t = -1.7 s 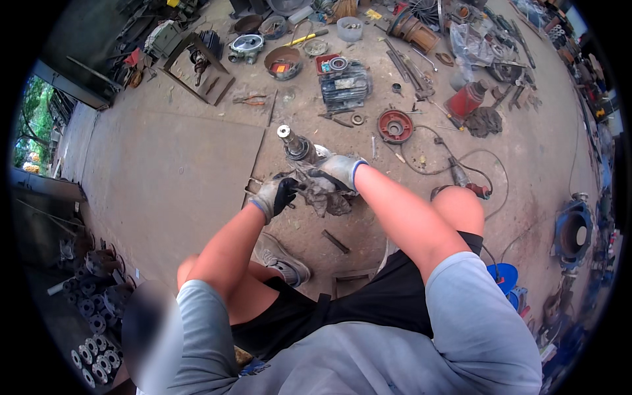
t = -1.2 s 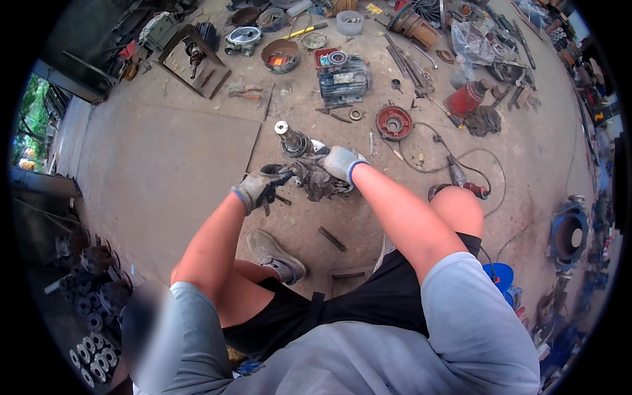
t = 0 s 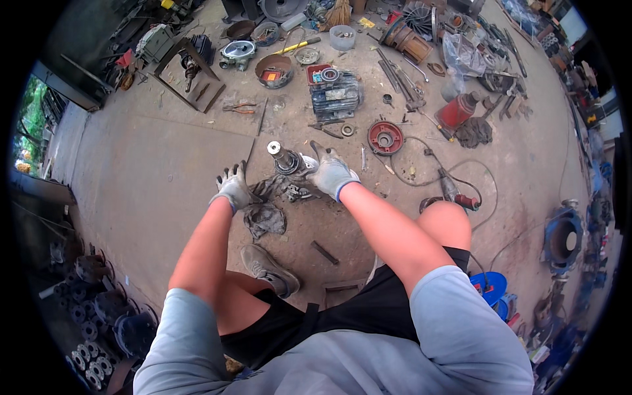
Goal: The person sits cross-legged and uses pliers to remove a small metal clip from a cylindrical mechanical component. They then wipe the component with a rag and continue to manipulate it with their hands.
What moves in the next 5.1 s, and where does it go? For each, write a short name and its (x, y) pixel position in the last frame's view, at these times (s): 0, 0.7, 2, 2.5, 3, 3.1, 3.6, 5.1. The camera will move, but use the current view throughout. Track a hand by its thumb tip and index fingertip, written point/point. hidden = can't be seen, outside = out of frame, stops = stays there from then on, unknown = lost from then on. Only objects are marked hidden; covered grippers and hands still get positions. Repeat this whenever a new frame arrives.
grey work glove with dark coated palm: (235, 188) (263, 190) (318, 285) (319, 263) (358, 282) (364, 285) (445, 152) (396, 194)
left hand: (263, 198)/(244, 159) (286, 181)/(283, 168) (356, 270)/(364, 243) (345, 240)/(343, 207) (380, 257)/(375, 210) (384, 269)/(388, 221) (309, 268)/(305, 258) (248, 244)/(251, 242)
right hand: (313, 173)/(320, 146) (307, 173)/(307, 161) (329, 241)/(329, 217) (339, 196)/(351, 181) (357, 172)/(372, 185) (370, 170)/(384, 180) (486, 98)/(469, 103) (435, 115)/(425, 126)

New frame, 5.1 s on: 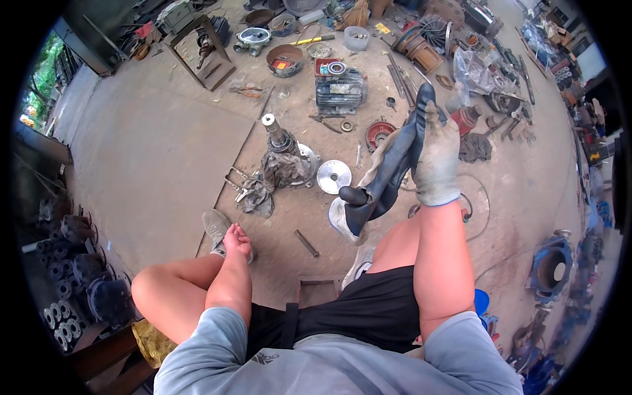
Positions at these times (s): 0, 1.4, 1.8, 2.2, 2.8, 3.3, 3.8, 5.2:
grey work glove with dark coated palm: (380, 178) (371, 180) (369, 183) (363, 185) (352, 184) (340, 202) (308, 186) (107, 142)
left hand: (231, 224)/(235, 223) (221, 229)/(222, 224) (222, 229)/(223, 223) (232, 232)/(235, 233) (270, 237)/(268, 242) (301, 258)/(321, 224) (292, 185)/(291, 181) (99, 116)/(110, 113)
right hand: (425, 102)/(416, 115) (398, 111)/(392, 117) (391, 116)/(386, 130) (386, 111)/(379, 120) (385, 118)/(376, 127) (390, 111)/(364, 120) (367, 123)/(367, 118) (460, 270)/(458, 269)

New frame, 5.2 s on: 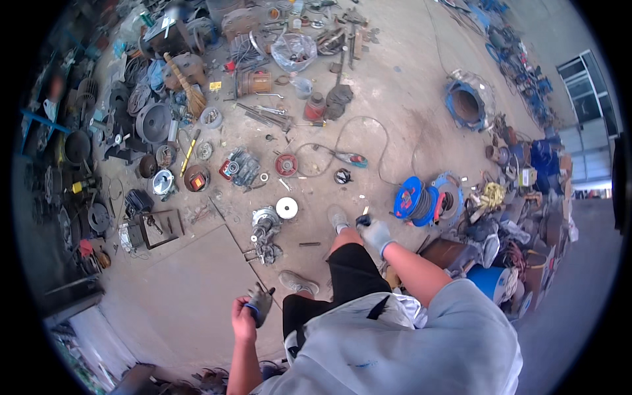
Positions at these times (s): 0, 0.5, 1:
left hand: (248, 305)/(250, 300) (250, 357)/(250, 357) (293, 370)/(295, 373)
right hand: (358, 226)/(360, 223) (347, 205)/(345, 211) (345, 185)/(343, 188)

